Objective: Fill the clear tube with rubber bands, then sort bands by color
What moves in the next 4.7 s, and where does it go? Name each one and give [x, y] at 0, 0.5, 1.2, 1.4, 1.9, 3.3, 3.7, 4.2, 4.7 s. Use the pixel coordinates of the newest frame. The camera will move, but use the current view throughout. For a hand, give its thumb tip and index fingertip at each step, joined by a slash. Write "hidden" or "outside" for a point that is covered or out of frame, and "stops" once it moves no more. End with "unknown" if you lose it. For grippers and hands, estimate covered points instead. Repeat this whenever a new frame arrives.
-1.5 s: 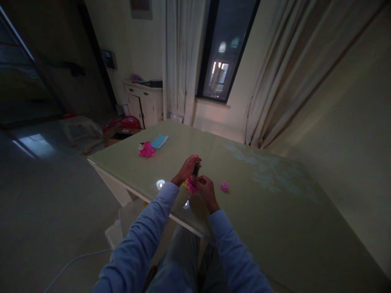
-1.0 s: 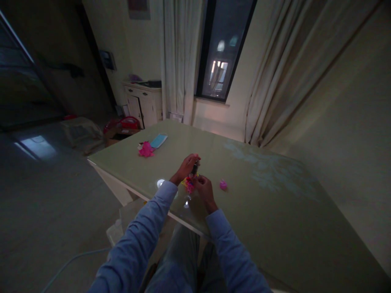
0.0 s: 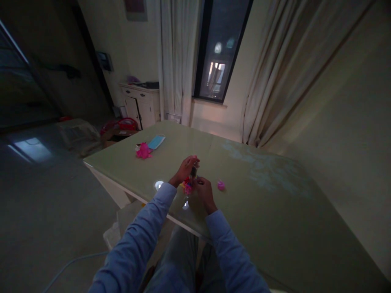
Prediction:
clear plastic tube: [194, 170] [193, 169] [187, 165] [186, 165] [186, 170] [185, 166] [186, 169] [183, 168] [182, 168]
left hand: [196, 155]/[199, 162] [195, 153]/[198, 160] [177, 149]/[185, 156] [175, 152]/[181, 157] [179, 159]/[183, 161] [172, 151]/[182, 157] [176, 157]/[184, 161] [169, 155]/[180, 159] [168, 154]/[178, 158]
right hand: [190, 179]/[192, 182] [191, 180]/[194, 181] [197, 181]/[200, 181] [197, 182]/[197, 178] [189, 184]/[189, 174] [193, 180]/[193, 178] [189, 182]/[188, 174] [186, 180]/[186, 178] [189, 181]/[188, 179]

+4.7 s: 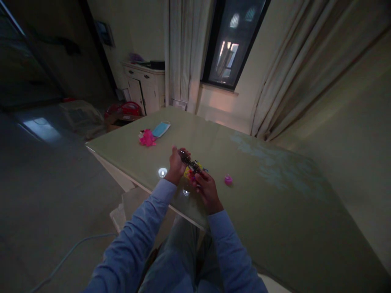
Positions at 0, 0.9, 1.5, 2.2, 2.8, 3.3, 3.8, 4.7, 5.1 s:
clear plastic tube: [188, 160] [192, 157] [192, 154] [185, 153] [188, 159] [188, 159] [191, 158] [197, 155] [190, 151]
left hand: [173, 143]/[183, 149] [189, 140]/[193, 148] [190, 138]/[197, 147] [175, 140]/[180, 142] [181, 145]/[185, 148] [177, 145]/[182, 148] unknown
right hand: [195, 174]/[194, 172] [197, 169]/[196, 172] [201, 171]/[197, 169] [198, 167]/[196, 166] [186, 176]/[188, 161] [193, 173]/[189, 172] [199, 171]/[195, 174] [205, 166]/[202, 174] [199, 168]/[198, 163]

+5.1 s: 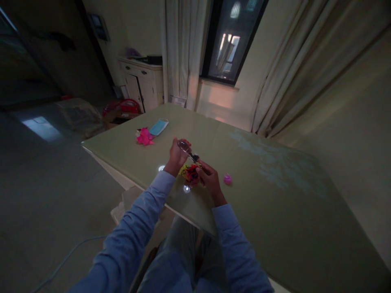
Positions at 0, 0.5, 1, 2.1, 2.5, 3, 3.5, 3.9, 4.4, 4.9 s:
clear plastic tube: [188, 151] [190, 159] [188, 158] [193, 154] [187, 152] [184, 166] [218, 174] [272, 190] [282, 206] [296, 220]
pink tube cap: [227, 179] [227, 179] [227, 179] [227, 179] [227, 179] [227, 179] [229, 180] [230, 180] [257, 186] [292, 207]
left hand: [175, 136]/[184, 141] [179, 141]/[187, 146] [175, 139]/[184, 145] [191, 137]/[197, 147] [178, 132]/[186, 140] [172, 155]/[173, 159] [201, 176]/[205, 177] [231, 187]/[233, 176] [262, 187]/[253, 182] [295, 214]/[289, 203]
right hand: [197, 168]/[196, 162] [187, 175]/[188, 162] [193, 173]/[190, 170] [198, 172]/[197, 169] [203, 169]/[202, 168] [199, 176]/[200, 169] [213, 177]/[214, 171] [263, 190]/[264, 186] [272, 209]/[275, 199] [290, 223]/[278, 213]

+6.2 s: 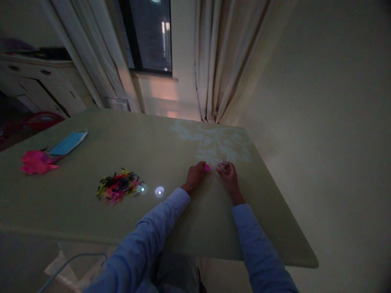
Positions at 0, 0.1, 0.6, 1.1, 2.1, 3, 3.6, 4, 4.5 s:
clear plastic tube: [222, 167] [221, 167] [219, 168] [218, 168] [212, 166] stops
bunch of colorful rubber bands: [119, 186] [119, 186] [119, 186] [119, 186] [128, 182] [120, 171] [115, 175] stops
left hand: [205, 169]/[207, 164] [206, 169]/[207, 165] [208, 171]/[206, 164] [206, 174]/[203, 164] [137, 193]/[134, 173] [117, 167]/[117, 159] [105, 173]/[111, 165] [103, 176]/[103, 167] [108, 184]/[113, 172]
right hand: [218, 168]/[222, 163] [216, 168]/[221, 162] [214, 171]/[219, 164] [215, 172]/[223, 162] [137, 186]/[134, 181] [139, 179]/[140, 173] [114, 185]/[121, 167] [112, 184]/[114, 171] [115, 175]/[113, 167]

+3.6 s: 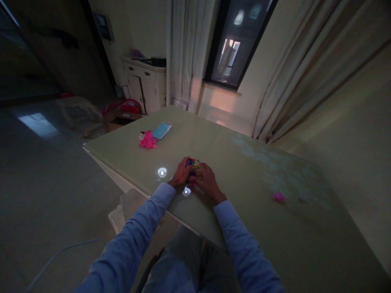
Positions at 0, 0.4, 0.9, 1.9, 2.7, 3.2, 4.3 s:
bunch of colorful rubber bands: [194, 169] [190, 171] [193, 171] [198, 173] [202, 177] stops
left hand: [190, 166]/[193, 160] [186, 167]/[186, 159] [188, 174]/[191, 165] [195, 175]/[198, 168] [191, 168]/[194, 164] [189, 174]/[188, 165] [211, 186]/[208, 171]
right hand: [192, 177]/[197, 164] [189, 175]/[191, 165] [196, 170]/[193, 162] [197, 179]/[200, 167] [213, 175]/[211, 169] [207, 182]/[209, 170] [214, 198]/[216, 184]

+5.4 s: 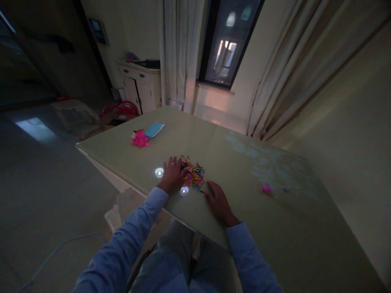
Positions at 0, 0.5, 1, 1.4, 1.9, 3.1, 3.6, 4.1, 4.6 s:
left hand: [188, 170]/[184, 160] [196, 191]/[194, 178] [172, 181]/[175, 176] [174, 171]/[176, 168] [188, 181]/[189, 174] [178, 176]/[178, 172] [204, 199]/[207, 197] [225, 213]/[228, 213] [226, 214]/[229, 214]
right hand: [206, 191]/[206, 181] [206, 192]/[205, 182] [201, 193]/[198, 188] [197, 178]/[191, 175] [199, 174]/[198, 166] [212, 171]/[208, 167] [236, 203]/[231, 200] [277, 234]/[271, 230] [276, 234]/[269, 230]

